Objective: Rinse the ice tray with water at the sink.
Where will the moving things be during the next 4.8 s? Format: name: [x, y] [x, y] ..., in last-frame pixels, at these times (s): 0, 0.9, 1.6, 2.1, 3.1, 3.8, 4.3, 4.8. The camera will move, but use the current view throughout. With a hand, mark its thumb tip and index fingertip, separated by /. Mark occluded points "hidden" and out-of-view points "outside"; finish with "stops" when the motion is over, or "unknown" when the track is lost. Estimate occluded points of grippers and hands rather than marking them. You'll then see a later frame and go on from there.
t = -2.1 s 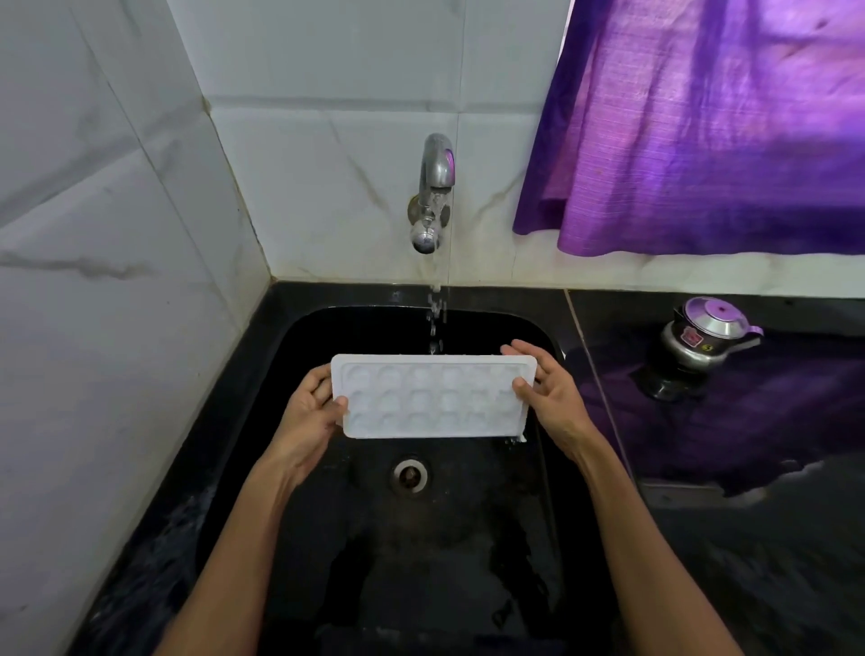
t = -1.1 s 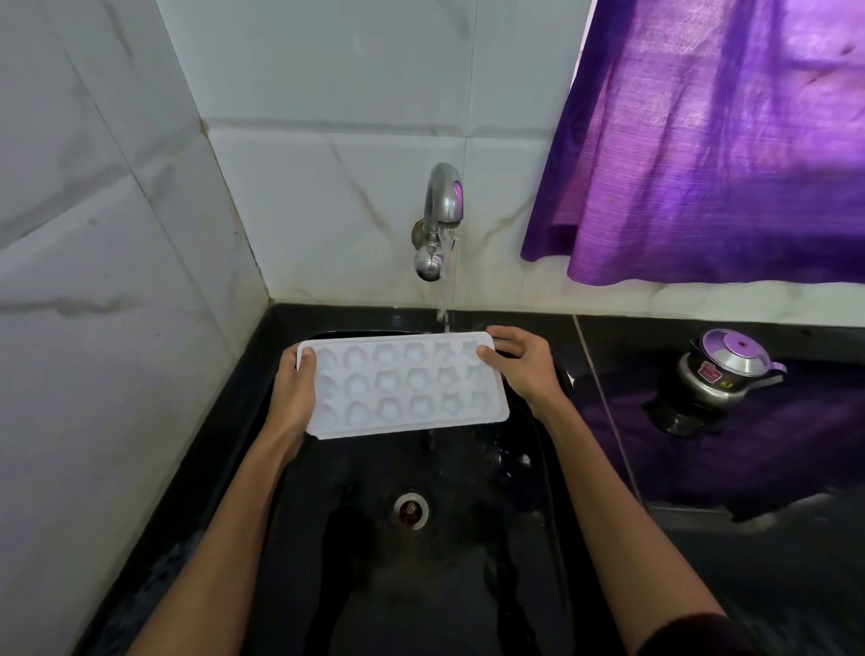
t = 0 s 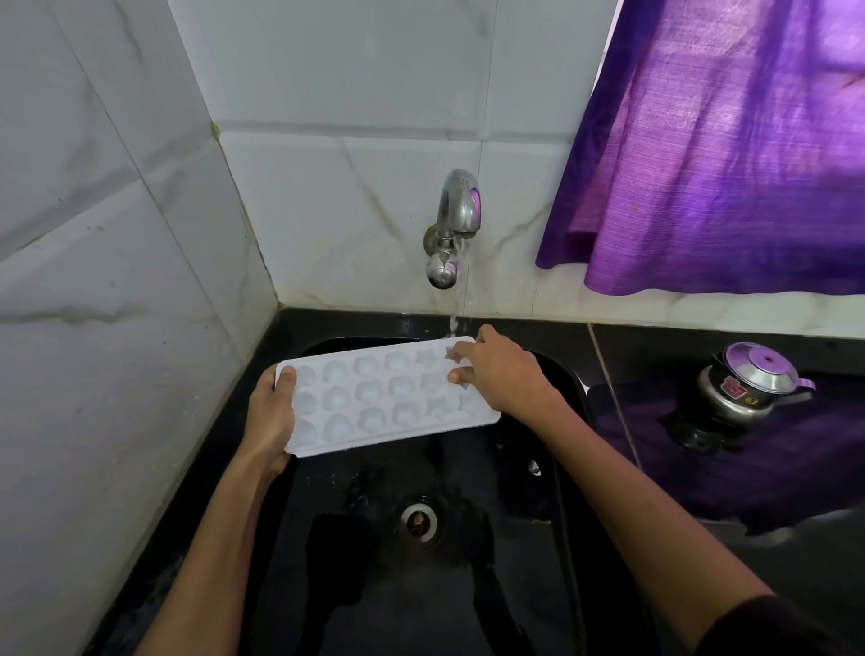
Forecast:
white plastic ice tray: [387, 394] [397, 389] [398, 396] [395, 388] [413, 393] [426, 401] [431, 392] [425, 384]
left hand: [287, 366]/[298, 363] [299, 360]/[305, 356] [297, 366]/[306, 361] [294, 366]/[302, 361] [314, 361]/[324, 358] [327, 363]/[335, 358] [334, 358]/[343, 351] [327, 355]/[337, 349]
right hand: [462, 374]/[449, 349] [464, 409]/[466, 376] [457, 440]/[465, 380] [456, 425]/[479, 407] [474, 434]/[489, 414] [432, 394]/[452, 367] [439, 389]/[460, 364] [443, 411]/[458, 356]

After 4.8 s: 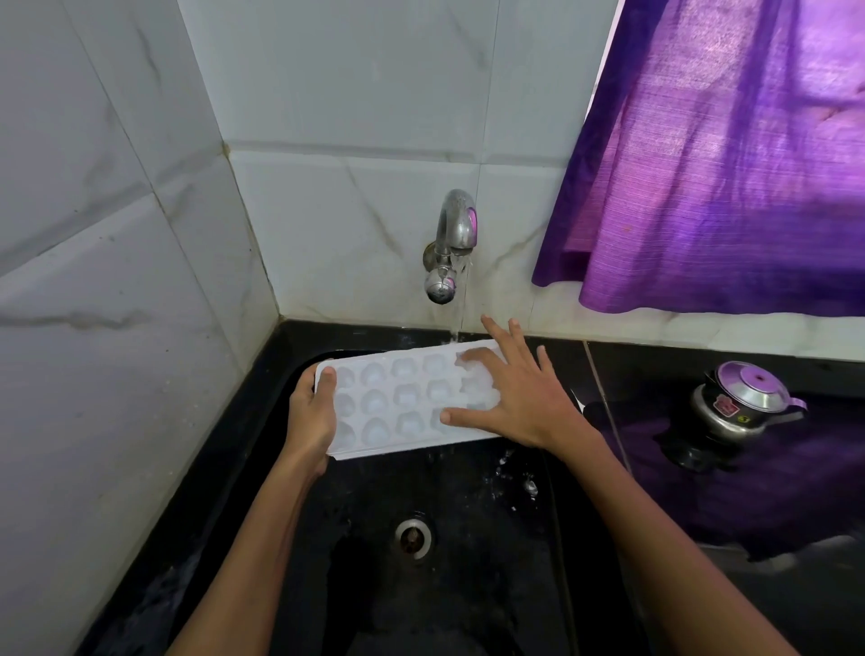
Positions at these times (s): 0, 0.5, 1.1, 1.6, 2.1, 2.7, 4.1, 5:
white plastic ice tray: [422, 396] [424, 404] [422, 402] [413, 399] [421, 403] [423, 405] [439, 413] [438, 420]
left hand: [326, 365]/[336, 359] [329, 363]/[337, 356] [326, 365]/[334, 358] [317, 365]/[324, 359] [324, 368]/[333, 361] [325, 372]/[334, 365] [351, 374]/[357, 363] [343, 386]/[346, 374]
right hand: [438, 422]/[454, 368] [450, 466]/[462, 404] [444, 462]/[456, 396] [449, 452]/[468, 393] [451, 449]/[466, 430] [457, 449]/[465, 429] [430, 408]/[448, 389] [435, 432]/[448, 416]

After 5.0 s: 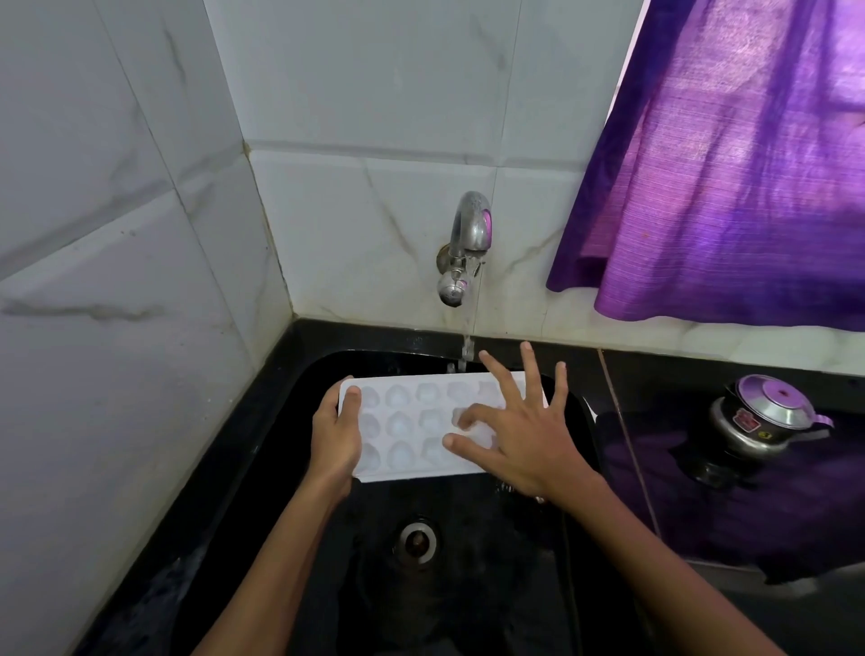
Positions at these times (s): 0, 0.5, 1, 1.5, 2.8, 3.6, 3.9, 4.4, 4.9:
white plastic ice tray: [446, 423] [448, 408] [453, 411] [446, 389] [448, 379] [485, 401] [478, 400] [483, 406] [475, 401]
left hand: [352, 385]/[356, 373] [353, 375]/[357, 366] [361, 378]/[365, 369] [352, 360]/[358, 353] [355, 353]/[357, 346] [388, 362]/[390, 354] [386, 360]/[387, 352] [392, 364]/[395, 359] [383, 358]/[380, 349]
right hand: [443, 435]/[457, 420] [428, 430]/[455, 417] [440, 430]/[464, 413] [442, 445]/[464, 424] [444, 438]/[464, 410] [463, 379]/[449, 372] [453, 383]/[445, 380] [460, 362]/[455, 375] [460, 363]/[442, 377]

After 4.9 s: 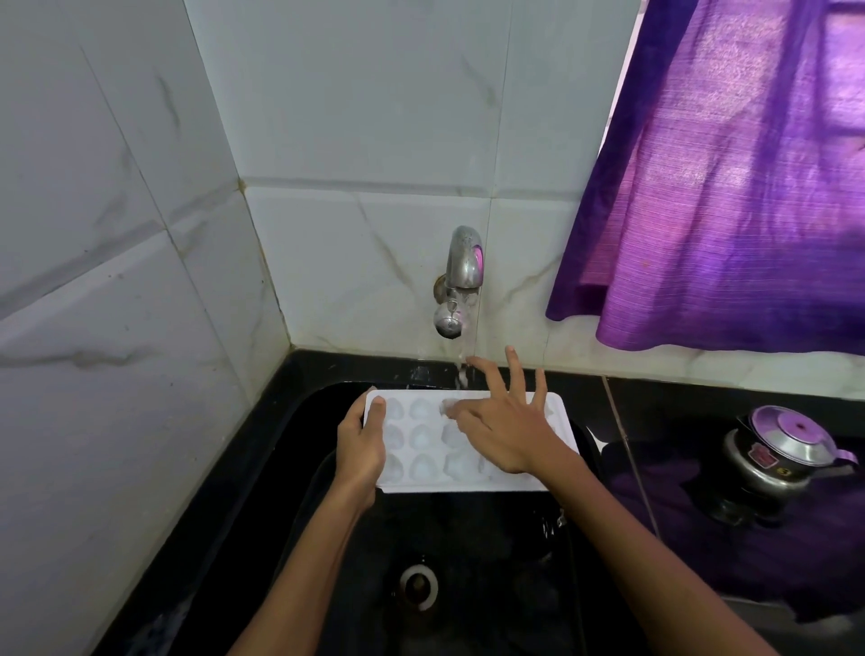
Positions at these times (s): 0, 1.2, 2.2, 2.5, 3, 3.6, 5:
white plastic ice tray: [473, 440] [474, 427] [473, 410] [467, 400] [474, 397] [483, 401] [506, 416]
left hand: [377, 396]/[375, 385] [379, 389]/[375, 380] [375, 375]/[378, 369] [372, 367]/[383, 365] [375, 366]/[387, 366] [381, 371]/[395, 373] [408, 379]/[427, 391]
right hand: [456, 401]/[438, 414] [473, 428]/[446, 426] [468, 441]/[447, 433] [468, 435]/[445, 427] [464, 426]/[446, 421] [459, 444]/[453, 427] [449, 384]/[446, 397]

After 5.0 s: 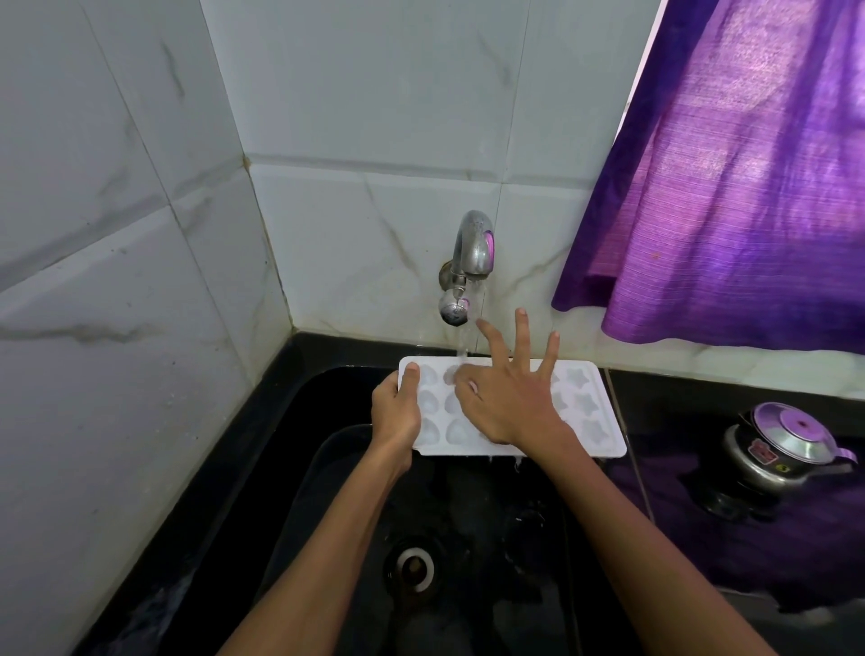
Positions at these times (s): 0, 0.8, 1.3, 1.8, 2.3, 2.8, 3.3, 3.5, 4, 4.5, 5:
left hand: [411, 365]/[431, 378] [406, 370]/[427, 379] [407, 376]/[425, 383] [404, 374]/[419, 382] [406, 379]/[421, 387] [406, 380]/[423, 387] [401, 381]/[418, 387] stops
right hand: [454, 371]/[449, 385] [448, 378]/[441, 391] [445, 378]/[446, 386] [481, 380]/[458, 389] [455, 409]/[439, 413] [457, 414]/[449, 426] [455, 416]/[442, 416] [466, 415]/[444, 405] [455, 459]/[433, 443] [450, 447]/[444, 439] [456, 450]/[448, 438]

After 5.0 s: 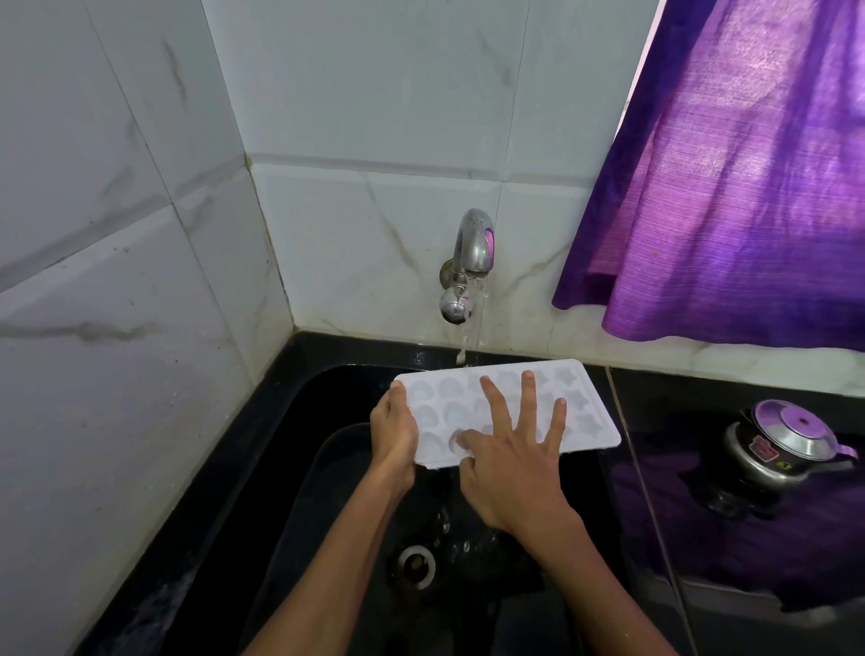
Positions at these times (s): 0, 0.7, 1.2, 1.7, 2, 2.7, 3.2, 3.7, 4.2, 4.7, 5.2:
white plastic ice tray: [503, 411] [514, 410] [520, 419] [528, 424] [525, 421] [526, 422] [503, 408] [500, 411] [500, 413] [486, 406] [478, 410]
left hand: [397, 381]/[416, 387] [400, 379]/[423, 382] [409, 383]/[435, 388] [418, 383]/[440, 389] [414, 382]/[437, 384] [415, 386]/[437, 389] [393, 376]/[415, 382] [390, 382]/[417, 386] [388, 383]/[416, 385] [378, 382]/[398, 384] [370, 385]/[391, 386]
right hand: [457, 446]/[449, 435] [472, 403]/[463, 411] [445, 382]/[426, 390] [440, 387]/[426, 397] [442, 386]/[438, 395] [444, 396]/[426, 394] [438, 411]/[415, 401] [417, 415]/[402, 418] [418, 414]/[422, 430] [440, 427]/[412, 424] [408, 449]/[392, 438]

